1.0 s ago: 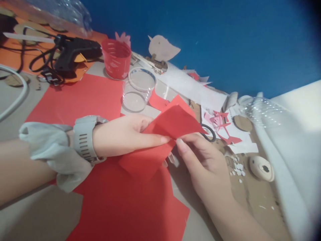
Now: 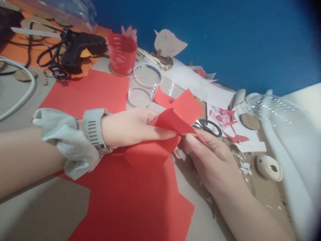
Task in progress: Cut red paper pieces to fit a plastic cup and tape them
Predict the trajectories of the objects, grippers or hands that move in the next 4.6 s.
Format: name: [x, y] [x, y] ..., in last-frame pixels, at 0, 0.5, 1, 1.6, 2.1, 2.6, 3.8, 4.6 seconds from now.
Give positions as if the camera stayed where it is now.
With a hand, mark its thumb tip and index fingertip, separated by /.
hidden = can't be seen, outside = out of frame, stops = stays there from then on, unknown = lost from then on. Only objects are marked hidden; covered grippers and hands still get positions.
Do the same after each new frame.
left hand: [180, 131]/[190, 145] [178, 141]/[167, 151] [178, 139]/[168, 145] [185, 139]/[187, 142] [181, 135]/[188, 147] [175, 144]/[182, 163] [178, 145]/[196, 158] [175, 152]/[189, 164]
right hand: [186, 134]/[178, 137] [182, 132]/[186, 144] [182, 133]/[187, 144] [181, 134]/[183, 141] [189, 141]/[181, 138] [190, 154]/[184, 147] [181, 149]/[175, 140] [177, 157]/[164, 131]

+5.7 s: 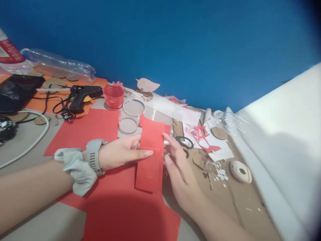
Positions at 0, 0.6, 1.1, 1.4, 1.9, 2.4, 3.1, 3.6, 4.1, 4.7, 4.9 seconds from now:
left hand: [156, 150]/[167, 139] [159, 160]/[167, 135] [158, 149]/[164, 150] [159, 152]/[166, 153] [158, 158]/[164, 155] [157, 162]/[165, 158] [157, 159]/[165, 156] [159, 167]/[152, 168] [161, 167]/[148, 172] [159, 169]/[151, 169] [158, 169]/[150, 168]
right hand: [167, 157]/[163, 137] [165, 150]/[168, 160] [164, 155]/[165, 164] [162, 157]/[160, 165] [160, 161]/[160, 169] [159, 157]/[162, 171] [160, 157]/[163, 169] [162, 155]/[165, 166] [169, 151]/[166, 152] stops

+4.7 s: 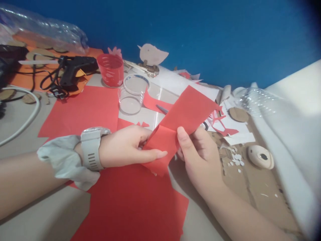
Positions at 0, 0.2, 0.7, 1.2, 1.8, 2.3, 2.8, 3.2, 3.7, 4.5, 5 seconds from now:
left hand: [166, 153]/[156, 152] [166, 153]/[156, 152] [164, 158]/[148, 161] [163, 166]/[144, 166] [163, 166]/[139, 163] [165, 162]/[141, 159] [166, 135]/[149, 148] [161, 131]/[145, 144] [169, 138]/[166, 141] [167, 144]/[159, 149] [169, 150]/[160, 151]
right hand: [179, 132]/[176, 137] [179, 132]/[175, 136] [173, 133]/[165, 135] [166, 133]/[166, 135] [167, 129]/[168, 127] [176, 125]/[167, 130] [165, 142]/[155, 129] [169, 139]/[157, 127] [175, 137]/[162, 131] [196, 121]/[190, 120] [165, 144]/[168, 116]

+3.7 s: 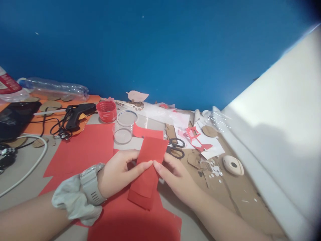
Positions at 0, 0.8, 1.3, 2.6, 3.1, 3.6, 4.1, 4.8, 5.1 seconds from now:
left hand: [152, 162]/[153, 164] [152, 167]/[148, 172] [153, 172]/[148, 174] [136, 141]/[142, 137] [130, 130]/[138, 150] [136, 139]/[140, 153] [135, 144]/[143, 154] [143, 150]/[151, 142] [148, 162]/[155, 157]
right hand: [156, 161]/[147, 157] [170, 146]/[168, 146] [152, 167]/[151, 145] [180, 154]/[175, 150] [182, 154]/[176, 141] [189, 156]/[181, 152] [187, 156]/[186, 154] [160, 163]/[162, 147] [158, 168]/[160, 166]

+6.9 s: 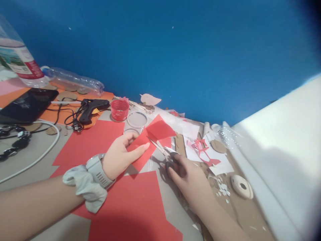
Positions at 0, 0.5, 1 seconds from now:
left hand: [150, 143]/[147, 142] [148, 154]/[150, 137] [148, 158]/[149, 162]
right hand: [170, 166]/[170, 160] [171, 164]/[170, 165] [150, 182]/[156, 187]

